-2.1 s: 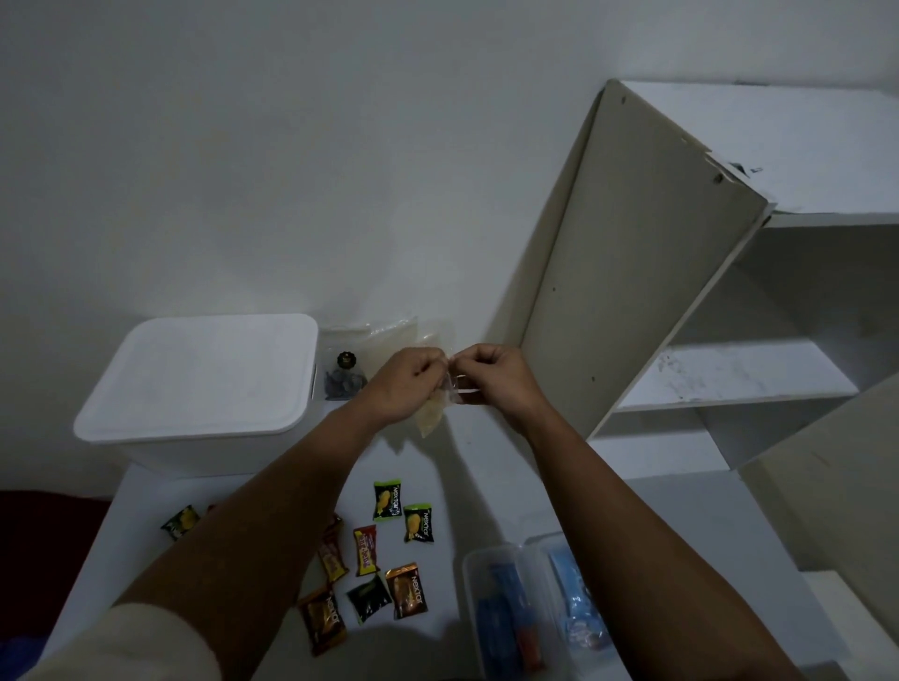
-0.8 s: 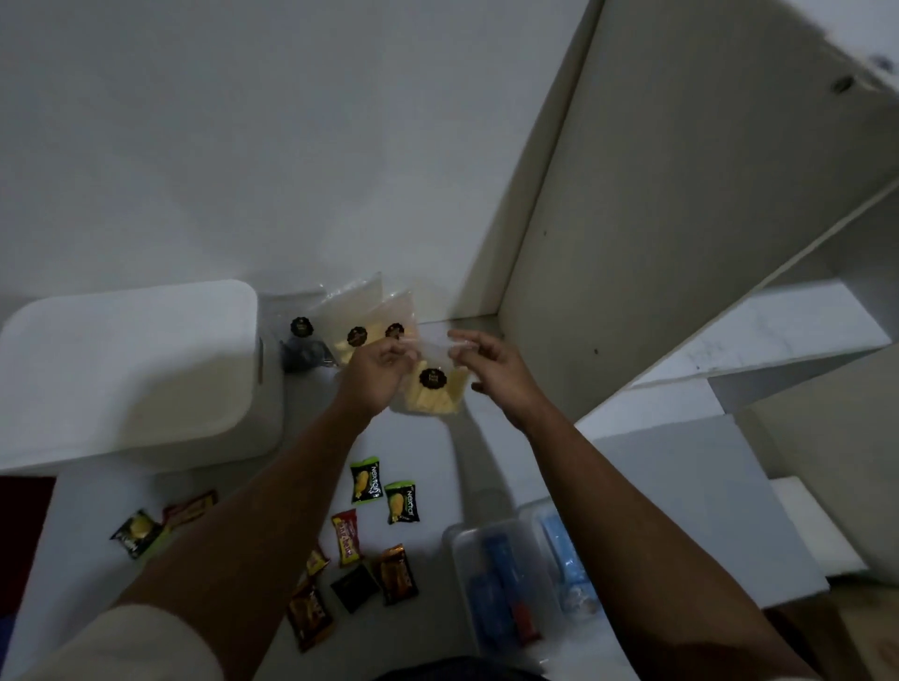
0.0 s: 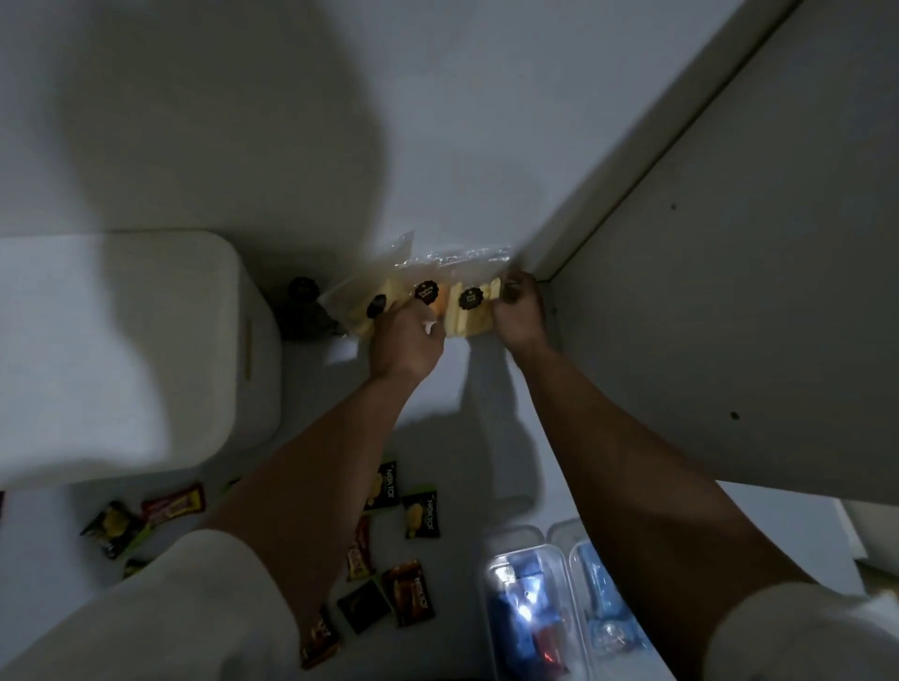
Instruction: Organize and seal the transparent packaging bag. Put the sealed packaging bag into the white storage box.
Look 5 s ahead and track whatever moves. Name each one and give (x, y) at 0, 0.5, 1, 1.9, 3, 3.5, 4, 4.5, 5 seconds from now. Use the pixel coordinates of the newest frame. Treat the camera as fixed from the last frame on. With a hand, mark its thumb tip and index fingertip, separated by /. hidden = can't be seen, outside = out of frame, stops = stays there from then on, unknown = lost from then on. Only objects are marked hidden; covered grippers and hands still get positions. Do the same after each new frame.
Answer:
white storage box lid: (105, 351) (105, 351) (98, 339) (55, 295) (444, 408) (443, 400) (437, 413) stops
left hand: (431, 324)/(433, 323) (363, 368)/(366, 378) outside outside (356, 467)/(338, 420) (366, 461)/(343, 429) (343, 443)/(313, 401) (337, 327)/(288, 316) (305, 301)/(292, 294)
right hand: (496, 312)/(500, 286) (449, 371)/(434, 357) (184, 402)/(197, 388) (228, 367)/(230, 343) (543, 468)/(539, 448) (534, 458)/(534, 448) (485, 421)/(487, 392) (348, 340)/(373, 311) (373, 293)/(416, 281)

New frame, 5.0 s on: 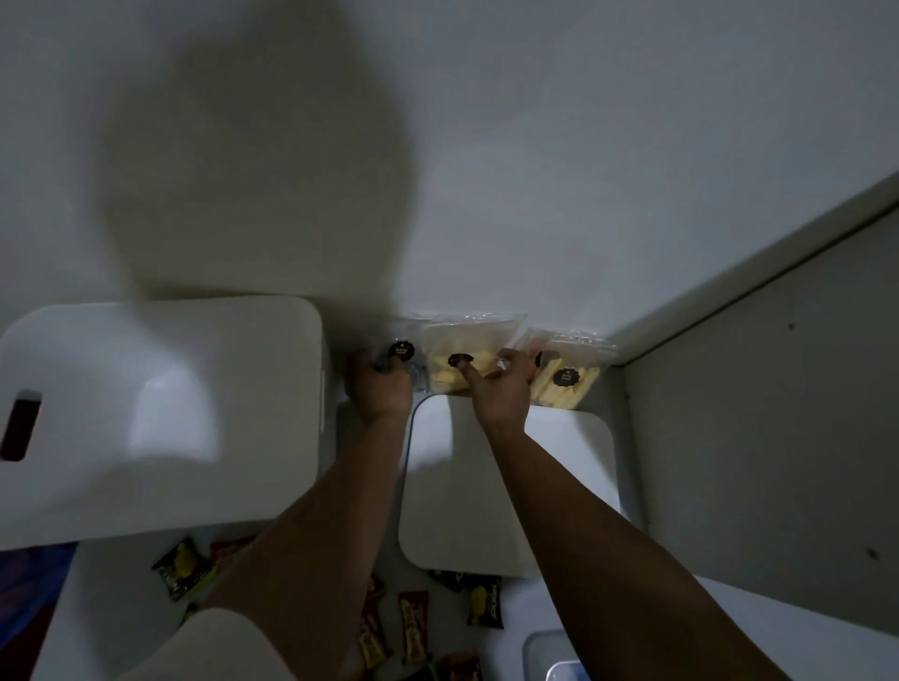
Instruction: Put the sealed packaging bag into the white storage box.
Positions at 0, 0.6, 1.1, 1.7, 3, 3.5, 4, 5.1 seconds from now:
clear bag of yellow sticks: (566, 376) (566, 376) (566, 376) (566, 376) (566, 376) (566, 376) (567, 381) (590, 430)
clear bag of pale yellow snacks: (462, 359) (473, 372) (322, 316) (197, 387) (251, 368) stops
clear bag of dark snacks: (400, 355) (412, 366) (190, 319) (98, 386) (187, 354) stops
left hand: (395, 363)/(381, 353) (392, 377)/(392, 387) (126, 340)/(145, 342) (46, 398)/(50, 398) (136, 358)/(113, 325) (268, 361)/(277, 341) (517, 371)/(494, 335) (511, 391)/(502, 377)
right hand: (461, 363)/(499, 355) (490, 374)/(496, 382) (368, 331)/(374, 344) (232, 401)/(235, 403) (258, 370)/(305, 362) (346, 364)/(354, 351) (571, 390)/(602, 386) (606, 446)/(608, 435)

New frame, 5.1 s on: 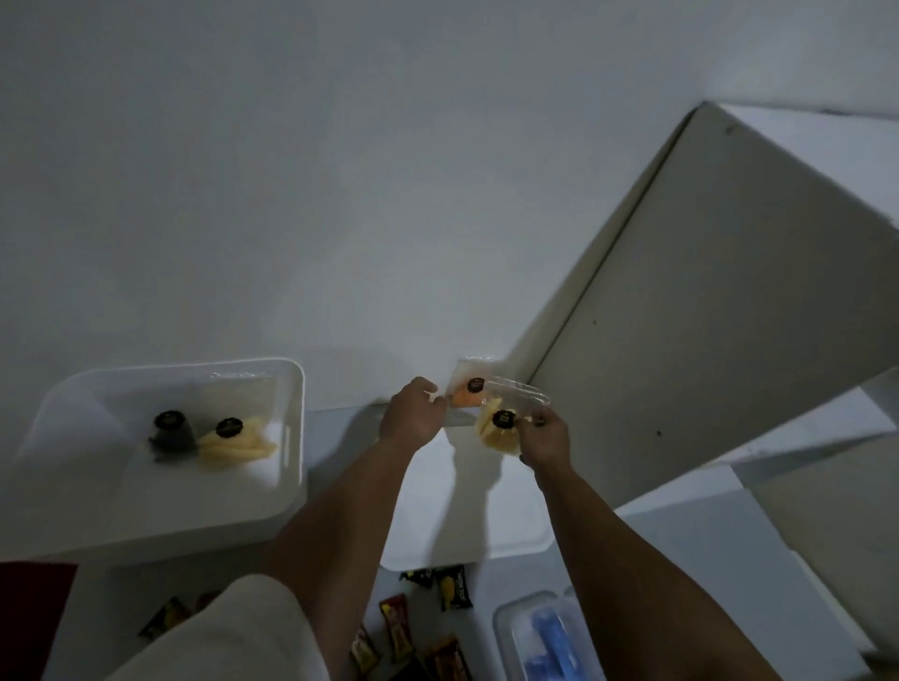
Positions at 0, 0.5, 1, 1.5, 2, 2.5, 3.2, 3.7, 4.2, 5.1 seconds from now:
clear bag of yellow sticks: (504, 420) (511, 400) (485, 402) (268, 366) (242, 441) (259, 445) (264, 450) stops
clear bag of orange snacks: (472, 386) (473, 387) (453, 382) (229, 349) (220, 442) (220, 454) (207, 453) stops
clear tub with blue and red packets: (541, 643) (541, 643) (541, 643) (541, 643) (541, 643) (541, 643) (541, 643) (541, 643) (535, 654) (503, 611)
clear tub with light blue packets: hidden hidden hidden hidden hidden hidden (591, 662) outside (659, 649) (546, 635)
left hand: (441, 396)/(434, 391) (458, 390)/(444, 378) (432, 372)/(434, 379) (177, 346)/(180, 350) (184, 435)/(188, 434) (185, 440)/(183, 453) (264, 435)/(272, 432) (495, 631)/(495, 633) outside/(525, 676) (527, 625)/(508, 632)
right hand: (515, 425)/(515, 417) (524, 402)/(522, 398) (502, 399)/(495, 400) (286, 351)/(286, 351) (255, 424)/(253, 428) (263, 414)/(276, 401) (390, 480)/(380, 466) (630, 598)/(643, 585) (688, 645)/(679, 645) (561, 599)/(546, 592)

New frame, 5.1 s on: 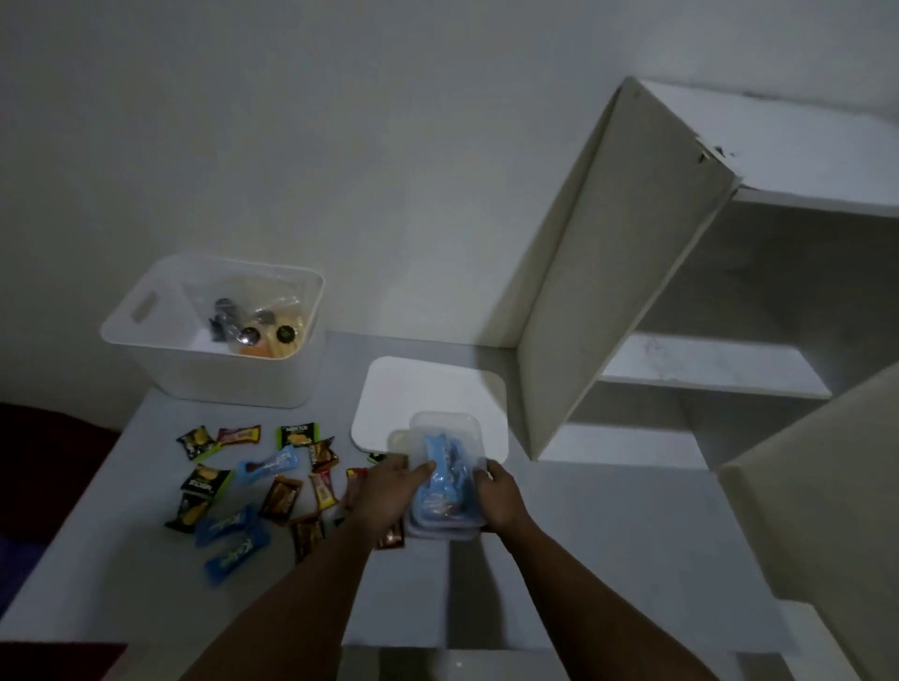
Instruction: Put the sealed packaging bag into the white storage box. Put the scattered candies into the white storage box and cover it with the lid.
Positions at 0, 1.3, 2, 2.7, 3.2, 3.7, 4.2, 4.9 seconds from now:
clear tub with blue and red packets: (438, 491) (252, 345) (266, 344) stops
clear tub with light blue packets: (447, 470) (258, 331) (275, 337) stops
black and green candy packet: (198, 444) (198, 444) (198, 444) (198, 444) (198, 444) (214, 443) (214, 444) (221, 449)
black and green candy packet: (378, 452) (378, 452) (378, 452) (378, 452) (378, 452) (378, 452) (373, 447) (397, 460)
black and green candy packet: (406, 471) (406, 471) (406, 471) (406, 471) hidden hidden hidden (377, 456)
left hand: (436, 465)/(425, 477) (249, 336)/(246, 347) (229, 305)/(233, 313) (218, 557)/(191, 478) (237, 490)/(214, 437) (236, 491)/(214, 437) (238, 491)/(216, 438) (227, 522)/(200, 459)
right hand: (478, 473)/(470, 471) (235, 341)/(303, 310) (348, 333)/(357, 338) (331, 503)/(400, 466) (341, 455)/(390, 435) (362, 460)/(386, 452) (364, 457)/(382, 446) (391, 468)/(404, 452)

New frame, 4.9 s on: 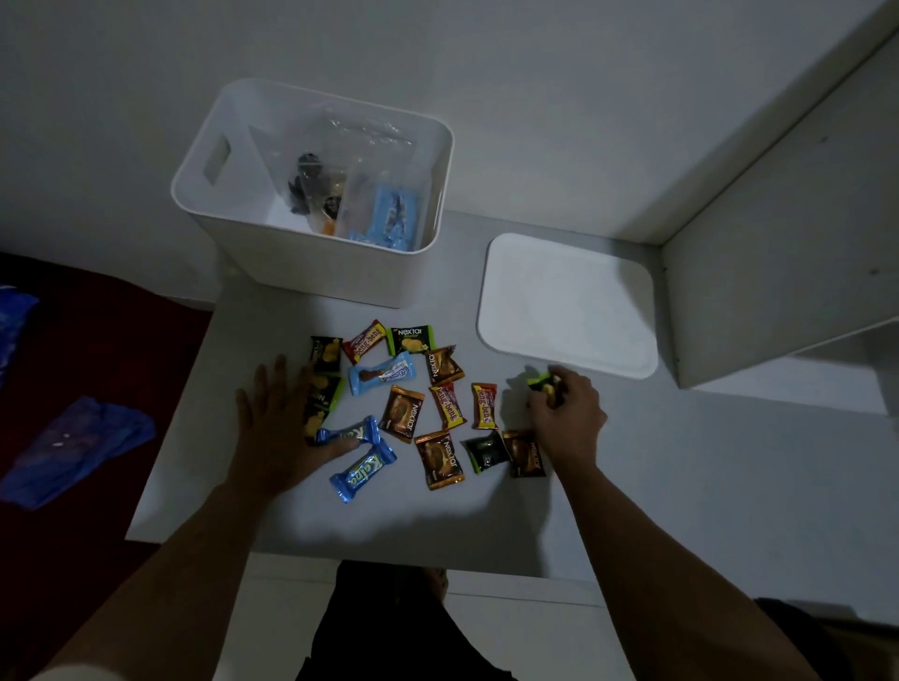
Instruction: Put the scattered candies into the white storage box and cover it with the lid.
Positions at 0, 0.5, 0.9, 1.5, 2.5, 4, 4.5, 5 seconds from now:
black and green candy packet: (326, 352) (326, 352) (326, 352) (326, 352) (326, 352) hidden (348, 367) hidden
red and yellow candy bar: (364, 340) (364, 340) (364, 340) (364, 340) (364, 340) (380, 343) (391, 365) hidden
black and green candy packet: (324, 389) (331, 385) (367, 391) hidden hidden hidden hidden hidden
black and green candy packet: (315, 420) (350, 427) (371, 423) hidden hidden hidden hidden hidden
blue Kalpa candy bar: (348, 434) (374, 438) (392, 426) (394, 425) (289, 117) (289, 213) stops
blue Kalpa candy bar: (364, 470) (364, 470) (393, 461) (395, 442) (280, 123) hidden hidden hidden
red and yellow candy bar: (485, 406) (485, 406) (461, 397) hidden hidden hidden hidden hidden
brown and orange candy packet: (440, 459) (438, 456) (414, 438) hidden hidden hidden hidden hidden
black candy packet: (486, 451) (478, 451) (444, 445) (432, 422) (336, 60) hidden hidden hidden
brown and orange candy packet: (524, 452) (524, 452) (524, 452) (524, 452) (524, 452) (465, 424) hidden hidden
black and green candy packet: (539, 382) (524, 402) hidden hidden hidden hidden hidden hidden
black and green candy packet: (553, 392) (516, 371) (516, 371) (516, 371) hidden (463, 388) (444, 380) hidden
left hand: (357, 442)/(311, 364) (378, 506)/(346, 399) (399, 485)/(377, 400) (384, 452)/(378, 419) (273, 141)/(264, 145) (408, 413)/(390, 344) (411, 401)/(408, 367) (404, 390)/(397, 352)
right hand: (536, 393)/(548, 374) (452, 475)/(506, 389) (419, 473)/(447, 388) (427, 427)/(431, 402) (308, 95)/(306, 78) (435, 448)/(480, 367) (407, 442)/(428, 374) (430, 418)/(429, 410)

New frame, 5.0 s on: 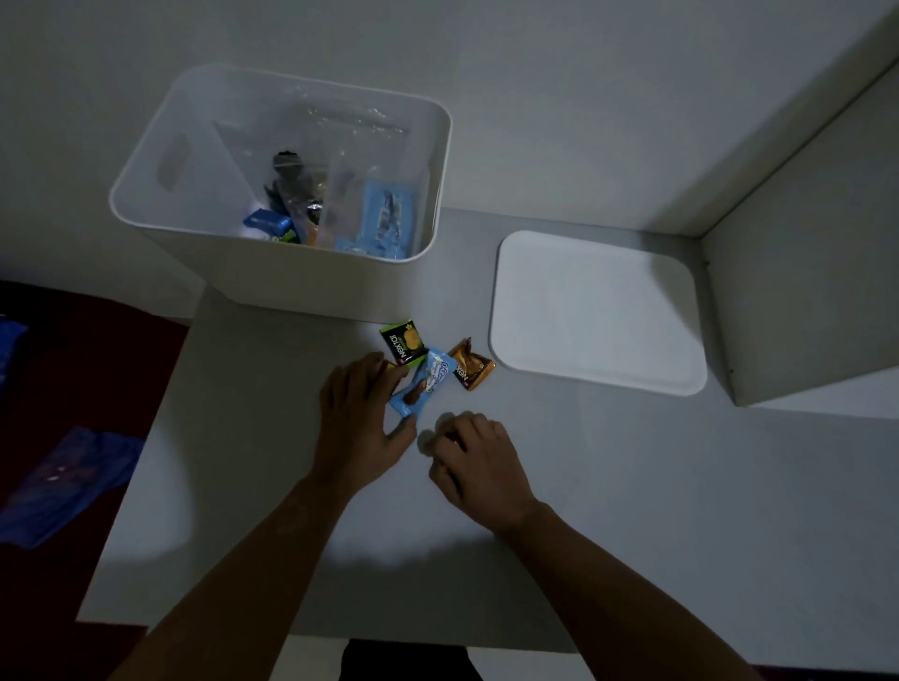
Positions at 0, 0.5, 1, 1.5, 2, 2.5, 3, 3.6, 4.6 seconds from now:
black and green candy packet: (405, 343) (405, 343) (403, 342) (387, 362) (374, 392) (364, 401) (376, 444) (228, 200) hidden
brown and orange candy packet: (469, 365) (467, 362) (456, 389) (435, 371) (424, 388) (529, 329) (455, 417) (413, 198) hidden
light blue candy bar: (423, 382) (423, 382) (423, 382) (408, 389) (408, 378) (500, 323) (457, 280) (374, 198) hidden
left hand: (406, 422)/(396, 376) (371, 396)/(377, 381) (400, 390)/(406, 362) (385, 366)/(385, 351) (378, 394)/(368, 390) (379, 402)/(368, 399) (392, 444)/(376, 441) (279, 219)/(262, 212) (344, 107)/(343, 142)
right hand: (438, 455)/(436, 446) (458, 363)/(459, 339) (446, 393)/(450, 373) (417, 372)/(426, 353) (408, 399)/(419, 366) (500, 342)/(514, 322) (450, 435)/(458, 401) (378, 239)/(390, 208) (412, 116)/(414, 106)

